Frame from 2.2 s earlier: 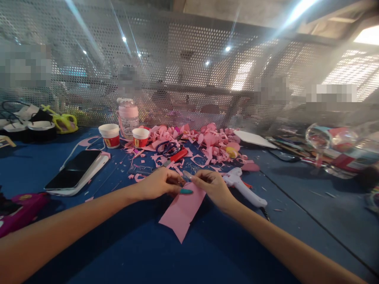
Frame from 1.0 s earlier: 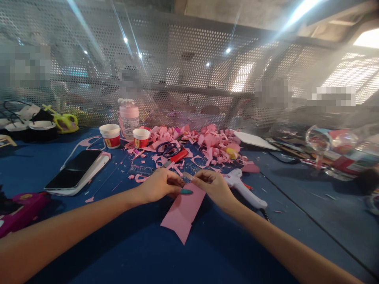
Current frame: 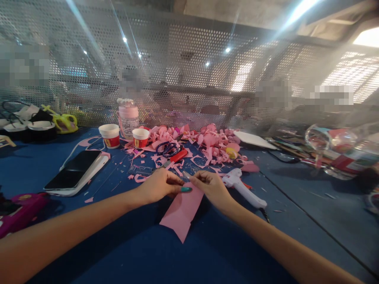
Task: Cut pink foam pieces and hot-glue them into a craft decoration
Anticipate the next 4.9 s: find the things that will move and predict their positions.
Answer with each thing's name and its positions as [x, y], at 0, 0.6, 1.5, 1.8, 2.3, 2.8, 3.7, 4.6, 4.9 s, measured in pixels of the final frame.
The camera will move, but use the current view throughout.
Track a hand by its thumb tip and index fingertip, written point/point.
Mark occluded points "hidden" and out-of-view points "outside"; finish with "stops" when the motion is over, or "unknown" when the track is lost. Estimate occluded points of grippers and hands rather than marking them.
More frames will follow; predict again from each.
pink foam strip with notched end: [182, 211] [181, 214] [186, 218] [184, 210] [178, 197] [171, 203] [171, 204] [162, 206] [164, 206]
white hot glue gun: [242, 186] [242, 186] [242, 186] [242, 186] [242, 186] [242, 186] [228, 175] [212, 183] [211, 183]
left hand: [193, 193]/[188, 193] [189, 189]/[186, 192] [188, 179]/[181, 190] [182, 175]/[177, 188] [171, 181]/[172, 188] [165, 170]/[165, 175] [166, 224]/[185, 208] [160, 231]/[185, 214] [162, 232]/[184, 218]
right hand: [188, 175]/[194, 185] [186, 178]/[189, 185] [188, 178]/[189, 185] [190, 175]/[193, 183] [187, 182]/[183, 181] [184, 199]/[186, 177] [231, 183]/[240, 171] [200, 182]/[199, 190] [198, 186]/[204, 199]

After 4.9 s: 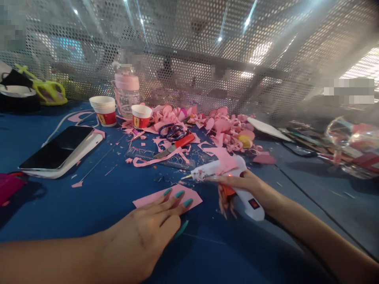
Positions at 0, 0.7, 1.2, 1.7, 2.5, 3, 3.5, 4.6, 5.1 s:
pink foam strip with notched end: [169, 198] [168, 199] [168, 199] [168, 199] [174, 199] [173, 202] [179, 212] [181, 203] [181, 203]
white hot glue gun: [233, 177] [226, 181] [227, 181] [228, 180] [263, 182] [261, 182] [270, 192] stops
left hand: [167, 229]/[195, 215] [169, 229]/[196, 217] [169, 229]/[192, 217] [167, 229]/[191, 216] [169, 224]/[193, 213] [172, 224]/[195, 215] [168, 199]/[179, 188] [172, 197]/[176, 170] [168, 199]/[174, 164]
right hand: [214, 178]/[219, 194] [208, 184]/[220, 198] [209, 184]/[222, 199] [210, 184]/[223, 198] [262, 190]/[270, 193] [263, 188]/[265, 181] [204, 195]/[208, 205] [201, 183]/[202, 192] [203, 186]/[200, 191]

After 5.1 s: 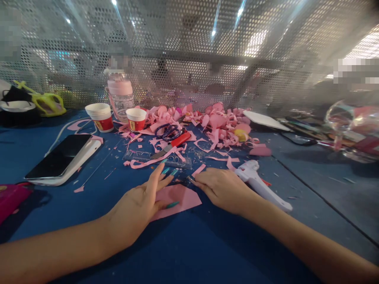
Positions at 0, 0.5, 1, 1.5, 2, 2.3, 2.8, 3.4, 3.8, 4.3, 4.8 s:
left hand: [165, 197]/[168, 163] [164, 197]/[171, 167] [161, 201]/[173, 170] [156, 203]/[170, 170] [155, 200]/[172, 170] [158, 203]/[172, 170] [164, 198]/[175, 169] [164, 194]/[181, 170] [165, 197]/[175, 167] [173, 212]/[174, 166] [159, 193]/[163, 164]
right hand: [199, 182]/[197, 187] [204, 183]/[200, 186] [207, 180]/[204, 183] [221, 163]/[217, 157] [208, 160]/[197, 156] [207, 168]/[195, 153] [202, 209]/[186, 173] [202, 211]/[187, 175] [197, 197]/[188, 172] [198, 194]/[192, 166] [195, 202]/[195, 190]

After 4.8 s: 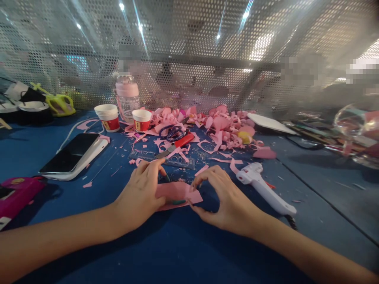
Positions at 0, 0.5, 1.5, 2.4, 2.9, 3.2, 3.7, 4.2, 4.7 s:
pink foam strip with notched end: [176, 194] [176, 193] [173, 202] [171, 201] [172, 202] [171, 202] [172, 201] [175, 201] [176, 201]
left hand: [162, 191]/[167, 164] [166, 191]/[165, 164] [177, 192]/[174, 166] [172, 189]/[179, 174] [171, 191]/[179, 177] [169, 190]/[178, 177] [173, 192]/[180, 179] [174, 193]/[181, 181] [171, 192]/[180, 179]
right hand: [198, 201]/[198, 189] [199, 190]/[202, 175] [192, 192]/[195, 178] [193, 192]/[194, 176] [193, 192]/[194, 178] [193, 191]/[192, 181] [194, 190]/[188, 184] [196, 192]/[188, 188] [196, 189]/[190, 180]

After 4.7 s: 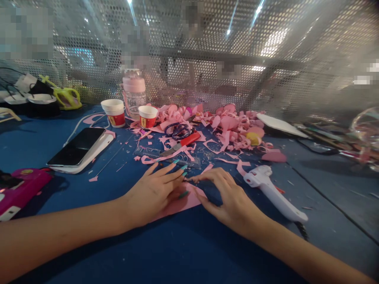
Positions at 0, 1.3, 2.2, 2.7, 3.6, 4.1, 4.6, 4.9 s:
pink foam strip with notched end: [181, 200] [181, 200] [179, 203] [181, 202] [180, 201] [178, 201] [176, 210] [172, 204]
left hand: [176, 191]/[185, 179] [176, 193]/[186, 186] [179, 193]/[187, 183] [180, 193]/[191, 187] [183, 193]/[187, 160] [183, 194]/[187, 161] [182, 197]/[189, 157] [188, 195]/[190, 166]
right hand: [202, 190]/[196, 181] [202, 191]/[196, 184] [200, 199]/[190, 200] [202, 198]/[194, 199] [206, 195]/[196, 191] [201, 197]/[191, 194] [200, 189]/[214, 182] [232, 163]/[232, 166]

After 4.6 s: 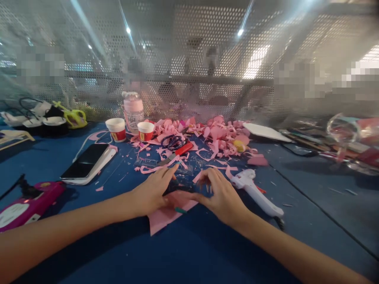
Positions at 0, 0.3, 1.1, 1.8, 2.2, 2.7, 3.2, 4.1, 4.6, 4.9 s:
pink foam strip with notched end: [171, 211] [167, 206] [201, 182] stops
left hand: [176, 200]/[180, 164] [180, 197]/[182, 173] [202, 164]/[194, 171] [197, 165]/[187, 171] [198, 167]/[185, 170] [199, 165]/[188, 170] stops
right hand: [189, 190]/[201, 185] [214, 167]/[215, 171] [207, 162]/[212, 175] [204, 165]/[210, 177] [203, 167]/[209, 177] [204, 165]/[207, 176] [205, 165]/[209, 178] [206, 166]/[210, 179] [207, 165]/[205, 177] [207, 165]/[206, 178]

